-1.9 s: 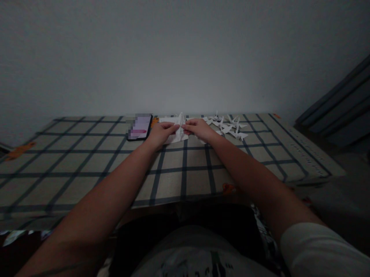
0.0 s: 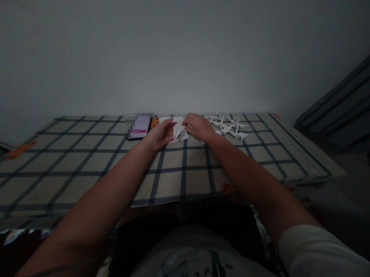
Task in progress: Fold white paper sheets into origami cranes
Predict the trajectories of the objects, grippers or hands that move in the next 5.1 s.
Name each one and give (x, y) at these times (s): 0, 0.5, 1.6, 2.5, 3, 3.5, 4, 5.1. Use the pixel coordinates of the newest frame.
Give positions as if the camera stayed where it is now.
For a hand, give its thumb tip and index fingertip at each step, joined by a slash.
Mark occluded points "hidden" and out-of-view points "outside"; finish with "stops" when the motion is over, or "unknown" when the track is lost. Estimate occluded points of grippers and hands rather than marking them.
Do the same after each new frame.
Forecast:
left hand: (174, 121)/(179, 124) (180, 128)/(181, 122) (181, 133)/(182, 130) (178, 131)/(178, 127) (178, 135)/(181, 130) (184, 131)/(182, 135) stops
right hand: (186, 126)/(182, 127) (180, 132)/(178, 130) (182, 129)/(182, 130) (183, 129)/(182, 128) (183, 128)/(184, 127) (183, 127)/(184, 128) stops

